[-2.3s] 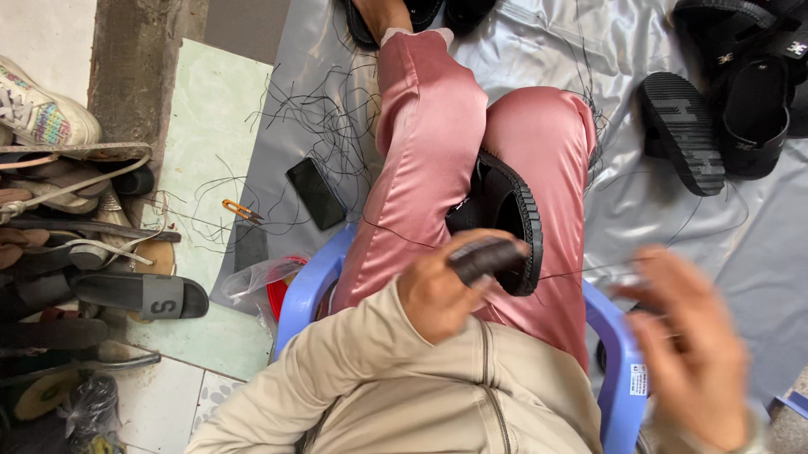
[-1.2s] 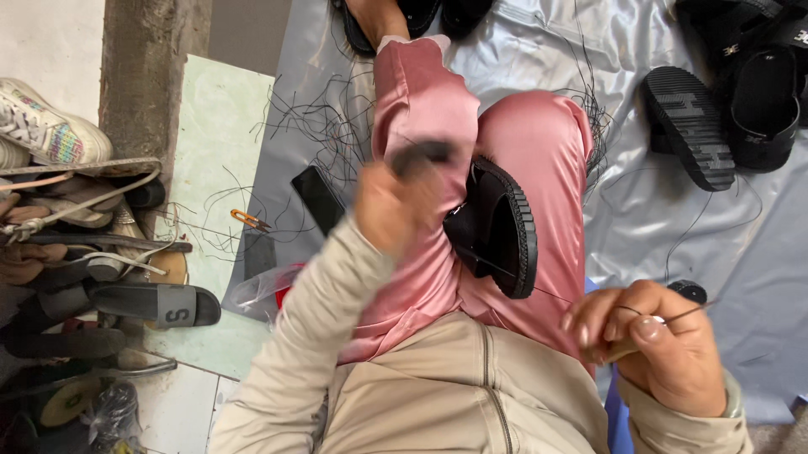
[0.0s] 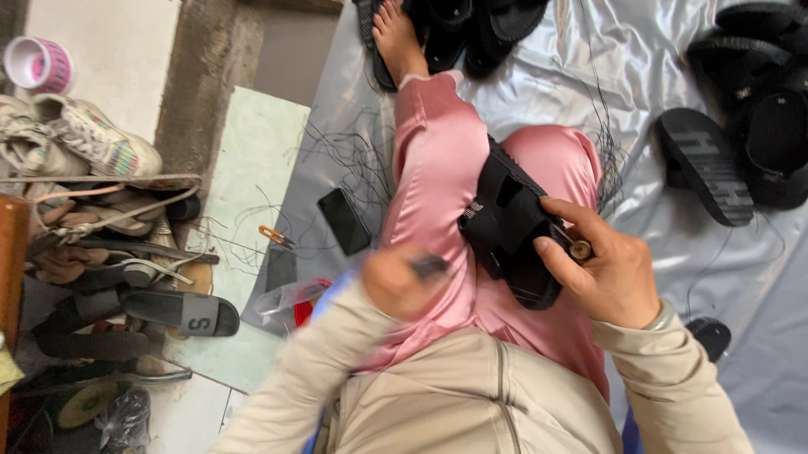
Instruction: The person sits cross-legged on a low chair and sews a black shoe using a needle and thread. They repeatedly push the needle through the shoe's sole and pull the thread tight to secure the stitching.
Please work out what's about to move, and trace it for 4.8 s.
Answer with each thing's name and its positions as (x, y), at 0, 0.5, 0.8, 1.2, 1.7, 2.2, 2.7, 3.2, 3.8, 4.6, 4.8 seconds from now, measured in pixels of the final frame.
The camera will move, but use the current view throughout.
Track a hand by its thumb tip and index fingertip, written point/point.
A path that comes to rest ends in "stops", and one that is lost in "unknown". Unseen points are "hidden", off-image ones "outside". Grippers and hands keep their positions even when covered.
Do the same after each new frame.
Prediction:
wooden-handled sewing awl: (574, 247) (590, 336) (585, 334) (586, 313) (566, 308) (571, 318) (597, 320) (658, 388) (597, 335) (574, 352) (569, 381)
black sewing thread: (457, 252) (394, 264) (394, 264) (394, 264) (399, 261) (403, 261) (413, 264) (574, 324) (553, 305) (500, 262) (500, 266)
left hand: (427, 263)/(434, 265) (520, 331)/(527, 253) (534, 309)/(544, 245) (537, 311)/(560, 242) (519, 307)/(519, 268) (509, 286)/(517, 266) (530, 317)/(553, 277) (519, 284)/(547, 264) (495, 294)/(510, 267) (527, 332)/(546, 292) (530, 343)/(550, 306)
right hand: (550, 244)/(553, 204) (599, 354)/(566, 301) (608, 344)/(568, 298) (609, 334)/(573, 288) (573, 325)/(565, 298) (567, 315)/(558, 281) (599, 340)/(576, 283) (662, 404)/(633, 370) (577, 317)/(574, 328) (582, 322)/(567, 326) (572, 356)/(536, 339)

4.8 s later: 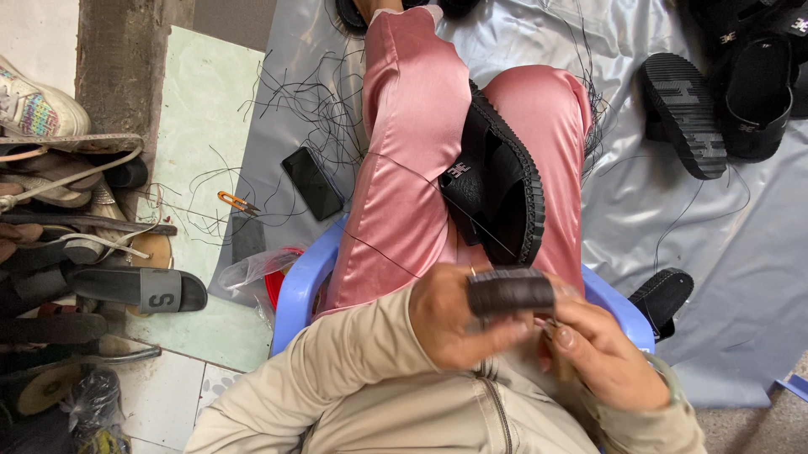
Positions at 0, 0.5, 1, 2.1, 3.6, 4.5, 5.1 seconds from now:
wooden-handled sewing awl: (559, 353) (708, 274) (571, 330) (572, 280) (550, 273) (545, 274) (690, 356)
black sewing thread: (486, 233) (548, 271) (462, 217) (374, 201) (463, 239) (488, 267) (571, 289)
left hand: (521, 318)/(544, 278) (451, 298)/(474, 295) (363, 77)/(390, 98) (519, 281)/(520, 202) (459, 230)/(449, 198) (506, 284)/(519, 225) (514, 251)/(539, 229)
right hand: (563, 328)/(524, 310) (676, 249)/(678, 223) (595, 280)/(601, 312) (589, 302)/(553, 248) (562, 282)/(545, 243) (561, 291)/(545, 254) (683, 378)/(665, 319)

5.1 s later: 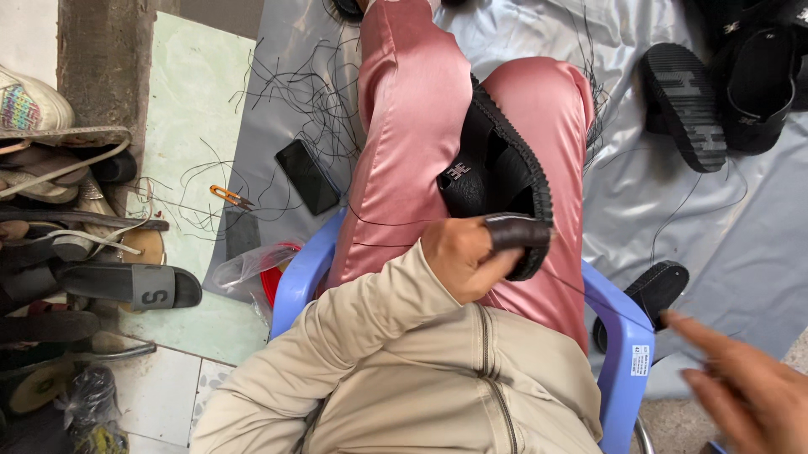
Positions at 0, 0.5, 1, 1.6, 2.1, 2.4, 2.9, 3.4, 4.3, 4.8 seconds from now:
wooden-handled sewing awl: (694, 356) (586, 304) (719, 315) (633, 288) (712, 316) (607, 274) (580, 276) (556, 256) (537, 282) (536, 282)
black sewing thread: (574, 289) (527, 287) (598, 256) (545, 263) (569, 265) (470, 230) (376, 196) (376, 196) (381, 242) (463, 255)
left hand: (516, 251)/(544, 229) (486, 253)/(500, 223) (502, 280)/(511, 228) (378, 80)/(408, 96) (521, 263)/(537, 214) (296, 150)/(289, 134) (532, 279)/(529, 199) (524, 276)/(543, 200) (488, 267)/(503, 244) (434, 275)/(443, 241)
right hand: (686, 377)/(669, 318) (555, 290)/(562, 299) (681, 302)/(698, 248) (606, 274)/(601, 291) (669, 286)/(647, 307) (606, 296)/(591, 241) (602, 305)/(563, 245) (561, 285)/(555, 251) (535, 297)/(531, 259) (542, 296)/(534, 261)

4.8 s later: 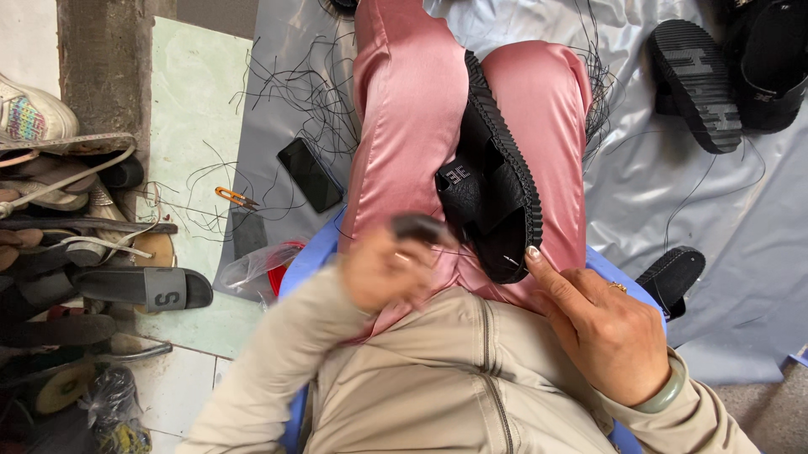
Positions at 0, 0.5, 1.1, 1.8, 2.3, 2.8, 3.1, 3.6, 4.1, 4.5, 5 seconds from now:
wooden-handled sewing awl: (537, 277) (542, 266) (540, 275) (646, 352) (591, 309) (565, 321) (569, 318) (566, 365) (593, 321) (613, 289) (668, 299)
black sewing thread: (461, 252) (369, 231) (376, 245) (558, 295) (539, 286) (553, 269) (552, 267) (439, 220) (544, 278) (448, 189) (555, 269)
left hand: (431, 273)/(441, 238) (490, 265)/(459, 271) (500, 279)/(506, 238) (493, 250)/(525, 237) (537, 284)/(527, 236) (538, 241)/(541, 229) (536, 241)/(554, 222) (520, 332)/(548, 322) (431, 307)/(413, 298) (344, 78)/(382, 77) (505, 249)/(500, 212)
right hand: (543, 291)/(534, 256) (564, 279)/(542, 246) (559, 286)/(535, 254) (643, 372)/(614, 325) (556, 297)/(560, 301) (584, 280)/(575, 288) (597, 270)/(594, 288) (556, 330)/(514, 284) unknown

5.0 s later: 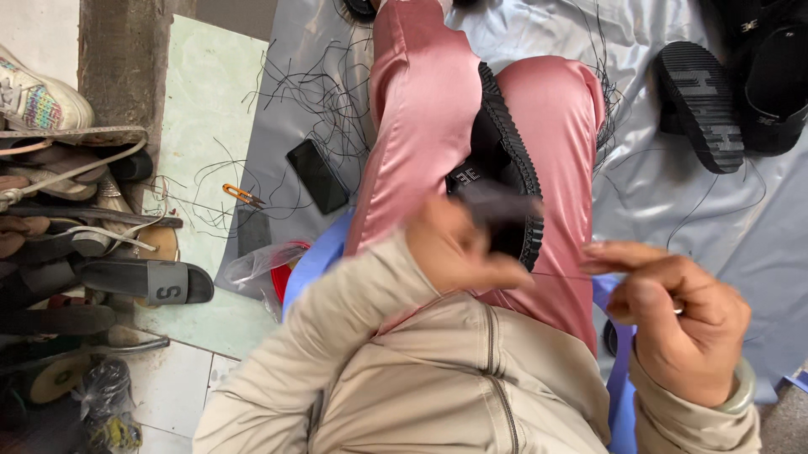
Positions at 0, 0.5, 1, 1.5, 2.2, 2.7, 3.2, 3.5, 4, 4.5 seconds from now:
black slide sandal: (502, 170) (492, 184) (505, 174) (506, 169) (503, 182) (510, 179) (501, 180) stops
wooden-handled sewing awl: (669, 306) (569, 293) (566, 291) (549, 271) (562, 291) (557, 288) (653, 355) (617, 326) (577, 345) (727, 302)
black sewing thread: (558, 275) (409, 241) (374, 229) (374, 229) (369, 241) (381, 241) (567, 300) (478, 235) (491, 244) (573, 266)
left hand: (511, 253)/(507, 216) (298, 178)/(270, 138) (519, 292)/(534, 214) (519, 289)/(545, 211) (494, 281)/(505, 262) (498, 291)/(521, 244) (502, 257)/(533, 239) (417, 194)/(397, 168) (545, 361)/(574, 324) (487, 272)/(505, 229)
right hand: (633, 279)/(623, 305) (575, 317)/(550, 266) (580, 319)/(553, 266) (556, 301)/(556, 262) (547, 292)/(551, 250) (564, 309)/(546, 262) (652, 374)/(625, 329) (585, 323)/(585, 331) (582, 310)/(557, 312) (714, 282)/(721, 247)

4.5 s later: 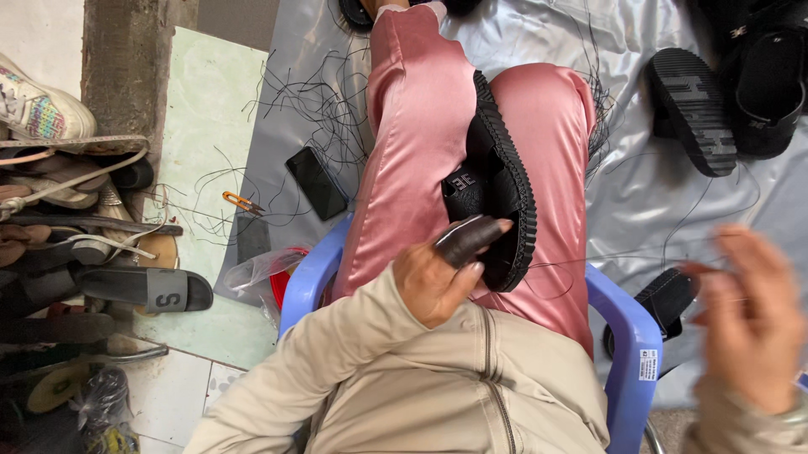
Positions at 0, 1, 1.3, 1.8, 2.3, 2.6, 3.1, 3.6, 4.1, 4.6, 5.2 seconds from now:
wooden-handled sewing awl: (720, 296) (607, 319) (624, 275) (567, 288) (548, 265) (544, 274) (547, 278) (627, 308) (627, 326) (567, 322) (566, 313)
black sewing thread: (568, 264) (482, 244) (474, 246) (487, 258) (384, 203) (376, 211) (387, 219) (562, 280) (459, 229) (431, 205) (461, 224)
left hand: (482, 269)/(498, 227) (402, 142)/(426, 139) (433, 235)/(441, 238) (491, 279)/(474, 221) (514, 284)/(497, 225) (492, 273)/(470, 255) (492, 270)/(495, 226) (516, 269)/(535, 243) (382, 172)/(390, 140) (513, 283)/(533, 257) (528, 305)/(549, 283)
right hand: (706, 277)/(712, 243) (611, 282)/(601, 320) (598, 285)/(594, 246) (578, 309)/(545, 257) (561, 293)/(548, 253) (543, 291)/(548, 268) (535, 283)/(533, 244) (629, 323)/(593, 263) (619, 316)/(601, 322) (557, 281)/(534, 285) (576, 273)/(532, 259)

